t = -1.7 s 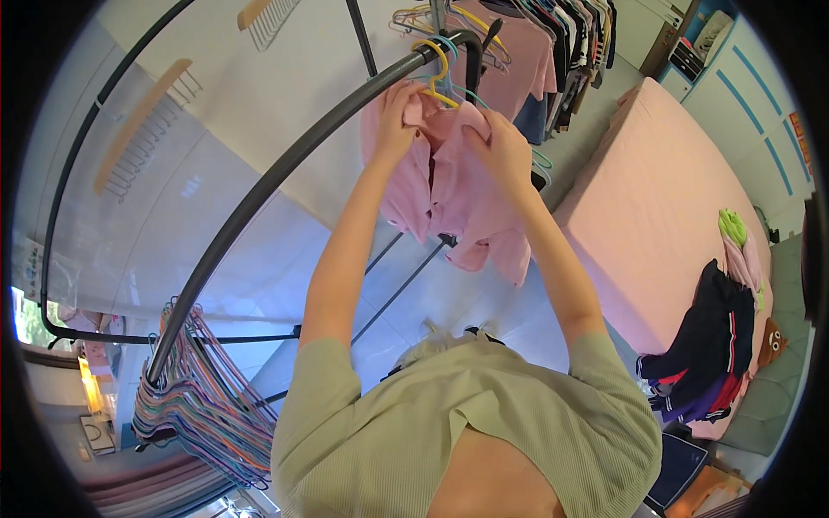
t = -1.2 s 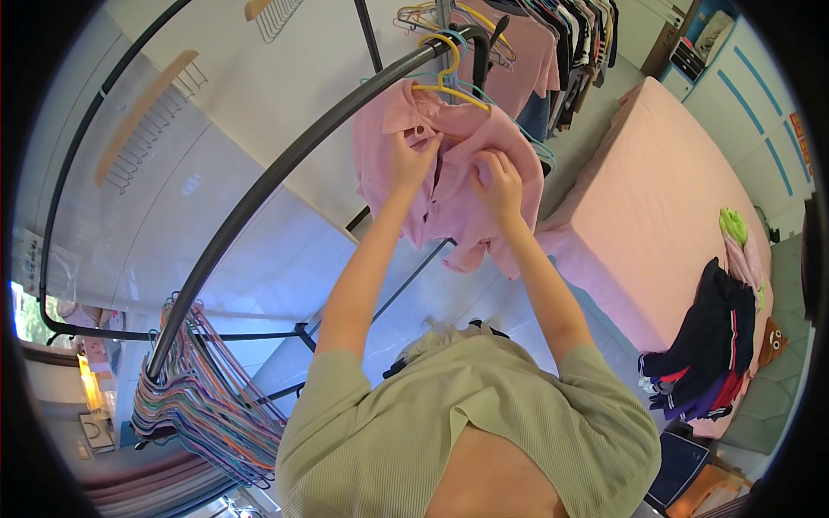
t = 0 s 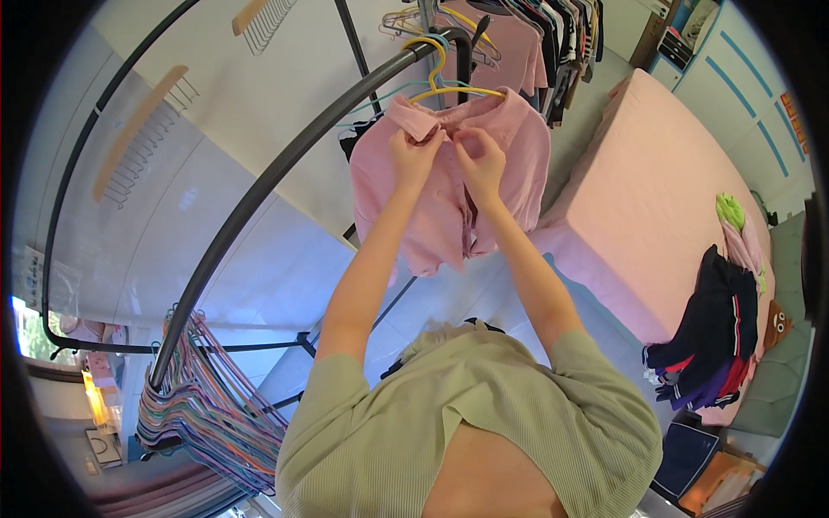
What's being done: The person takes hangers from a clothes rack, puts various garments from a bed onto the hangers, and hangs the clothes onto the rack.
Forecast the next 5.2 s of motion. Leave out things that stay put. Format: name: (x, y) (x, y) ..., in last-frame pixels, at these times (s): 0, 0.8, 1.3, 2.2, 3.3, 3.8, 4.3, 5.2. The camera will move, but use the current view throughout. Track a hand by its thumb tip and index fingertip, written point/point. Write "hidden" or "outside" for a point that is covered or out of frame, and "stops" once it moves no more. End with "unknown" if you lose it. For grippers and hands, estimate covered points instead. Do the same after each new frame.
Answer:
pink button-up shirt: (451, 181) (453, 178) (462, 197) (437, 193) stops
pink hanger: hidden hidden hidden hidden hidden hidden (441, 38) (459, 33)
left hand: (441, 130)/(433, 123) (421, 147)/(397, 138) (419, 184)/(388, 169) (619, 290)/(627, 282) (586, 162)/(587, 147) (530, 89)/(517, 77) (465, 66)/(451, 64) (484, 49)/(478, 48)
right hand: (459, 141)/(462, 133) (511, 153)/(525, 129) (532, 174)/(539, 151) (652, 323)/(661, 308) (619, 185)/(619, 170) (545, 97)/(538, 87) (489, 69)/(479, 61) (510, 55)/(504, 50)

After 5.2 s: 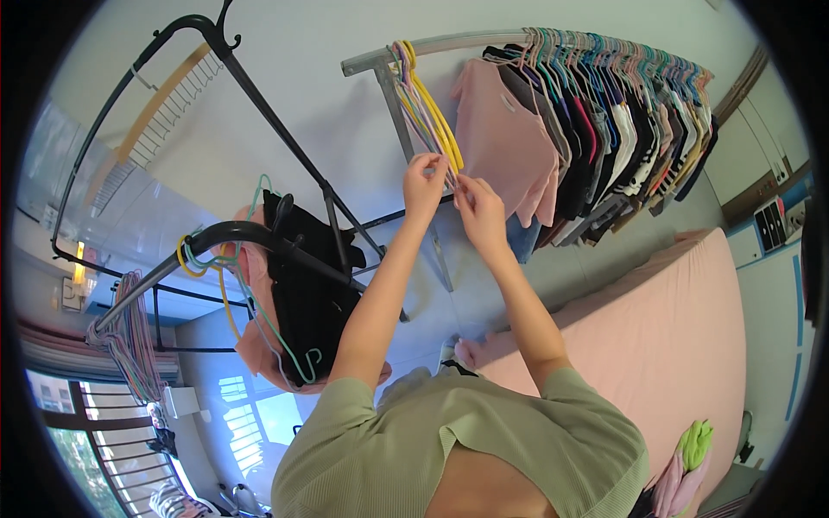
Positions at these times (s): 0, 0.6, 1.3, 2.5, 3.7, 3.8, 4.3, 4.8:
pink hanger: (422, 127) (485, 236) (549, 438) outside outside outside outside outside
left hand: (444, 162)/(440, 155) (462, 178)/(467, 165) (558, 405)/(568, 398) outside outside outside (613, 516)/(618, 498) outside
right hand: (461, 190)/(458, 178) (534, 334)/(535, 319) (571, 469)/(596, 473) outside outside outside (642, 517)/(652, 511) outside

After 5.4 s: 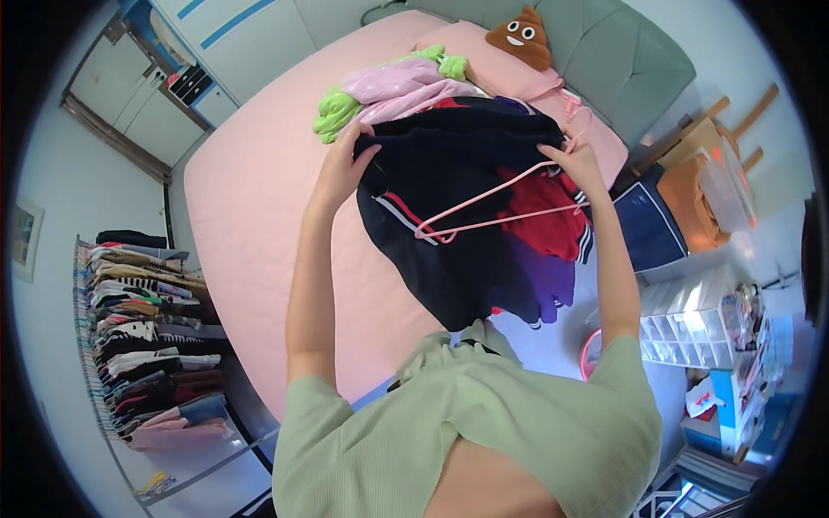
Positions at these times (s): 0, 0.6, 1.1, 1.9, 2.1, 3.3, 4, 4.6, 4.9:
pink hanger: (531, 192) (591, 215) (663, 307) (458, 479) (382, 479) outside outside outside outside
navy shorts with red and white stripes: (447, 201) (452, 252) (487, 330) (432, 486) outside outside outside outside outside
left hand: (379, 151)/(372, 137) (445, 186)/(445, 164) (438, 254)/(434, 232) (350, 445)/(336, 439) (304, 503)/(291, 499) outside outside outside outside
right hand: (542, 149)/(554, 135) (628, 152)/(603, 172) (661, 180)/(633, 205) (478, 316)/(466, 351) (398, 371)/(413, 388) outside/(252, 514) outside outside outside

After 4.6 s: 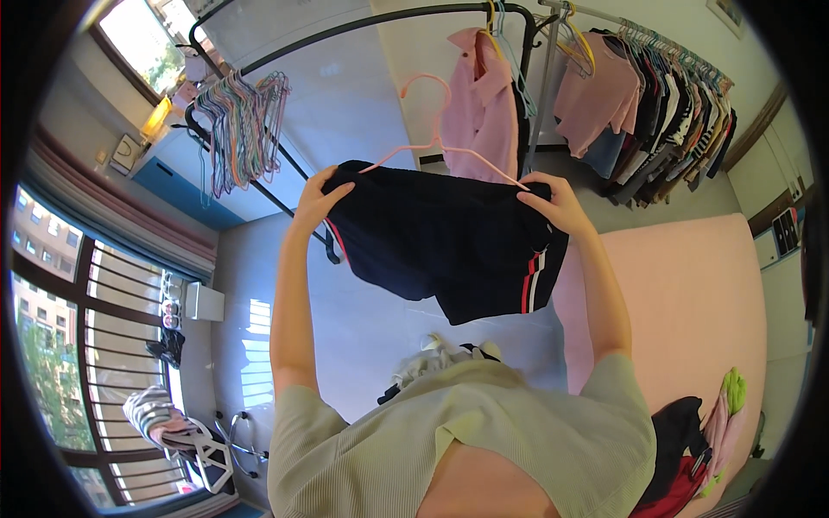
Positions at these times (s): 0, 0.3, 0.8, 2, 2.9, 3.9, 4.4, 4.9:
pink hanger: (438, 153) (433, 127) (456, 78) (495, 58) (480, 36) (486, 43) stops
navy shorts with red and white stripes: (447, 240) (435, 186) (464, 135) (473, 108) (463, 92) (497, 115) stops
left hand: (350, 186)/(346, 176) (364, 140)/(363, 124) (401, 77)/(402, 63) (460, 49)/(464, 42) (521, 105)/(524, 103) (573, 191)/(580, 188) (593, 133)/(597, 122) (588, 109)/(585, 96)
right hand: (520, 197)/(521, 188) (500, 177)/(504, 172) (503, 130)/(508, 126) (492, 100)/(497, 86) (542, 152)/(556, 137) (600, 277)/(614, 262) (618, 182)/(624, 166) (594, 109)/(595, 99)

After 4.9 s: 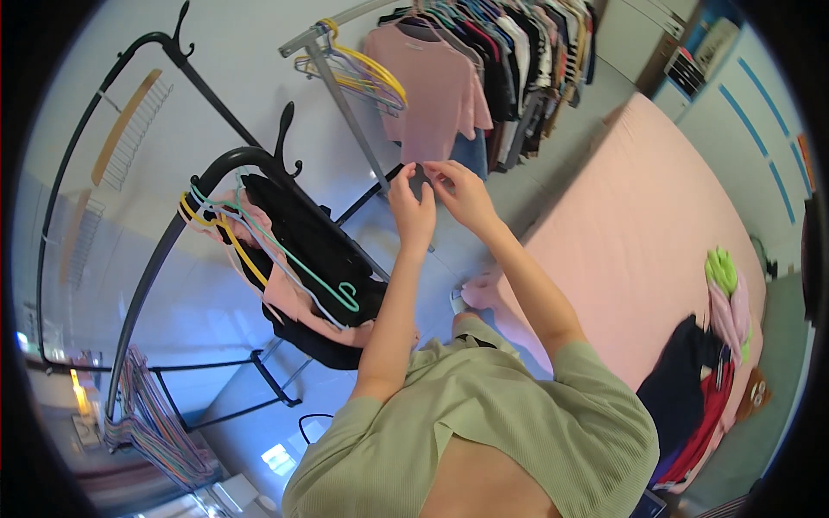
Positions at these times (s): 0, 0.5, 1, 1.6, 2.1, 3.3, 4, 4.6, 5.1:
green wire hanger: hidden (354, 83) (348, 80) (347, 76) (349, 81) (346, 75) (369, 74) (482, 154) (588, 282)
purple hanger: hidden (360, 82) (360, 82) (360, 82) (361, 83) (370, 61) (373, 66) stops
left hand: (427, 185)/(413, 165) (383, 131)/(372, 123) (371, 108)/(360, 105) (371, 98)/(367, 97) (371, 103)/(367, 103) (368, 102)/(367, 100) (393, 110)/(393, 109) (459, 165)/(433, 142) (567, 237)/(564, 231)
right hand: (435, 183)/(429, 166) (387, 115)/(377, 103) (384, 121)/(382, 100) (398, 120)/(389, 101) (398, 110)/(401, 110) (408, 91)/(417, 101) (406, 100)/(414, 85) (488, 148)/(486, 142) (612, 259)/(610, 249)

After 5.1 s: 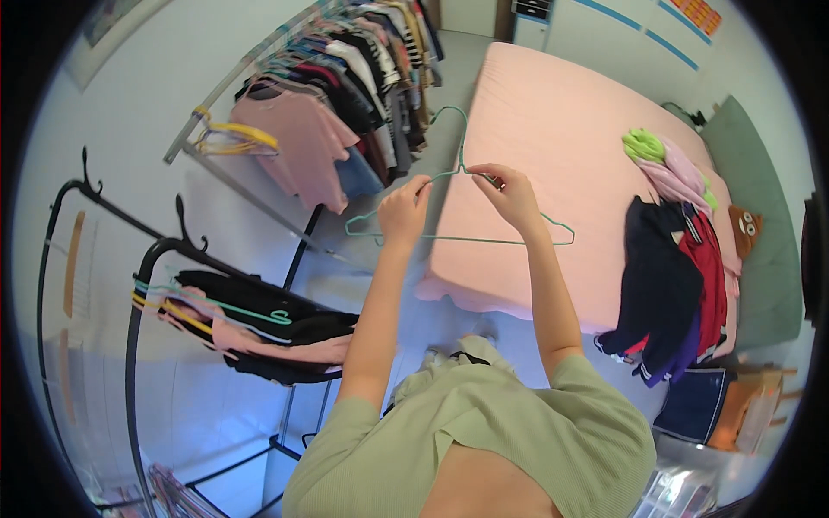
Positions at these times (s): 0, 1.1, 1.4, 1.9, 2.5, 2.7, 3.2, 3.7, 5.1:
green wire hanger: (460, 207) (699, 326) (709, 305) (718, 289) (731, 236) (719, 221) (706, 211) (712, 208) (694, 211)
red jacket with striped trim: (706, 285) (706, 285) (706, 285) (706, 285) (701, 278) (705, 268) (702, 270) (700, 269) (699, 264)
left hand: (431, 185)/(428, 182) (697, 311)/(695, 310) (705, 286)/(705, 287) (693, 251)/(696, 251) (684, 242)/(687, 236) (696, 230)/(696, 227) (705, 235)/(705, 232) (703, 246)/(705, 242) (683, 225)/(678, 224)
right hand: (477, 178)/(472, 172) (713, 311)/(708, 312) (724, 294)/(718, 296) (729, 278)/(727, 284) (733, 224)/(733, 226) (716, 205)/(716, 206) (699, 200)/(698, 203) (710, 189)/(709, 192) (685, 209)/(680, 207)

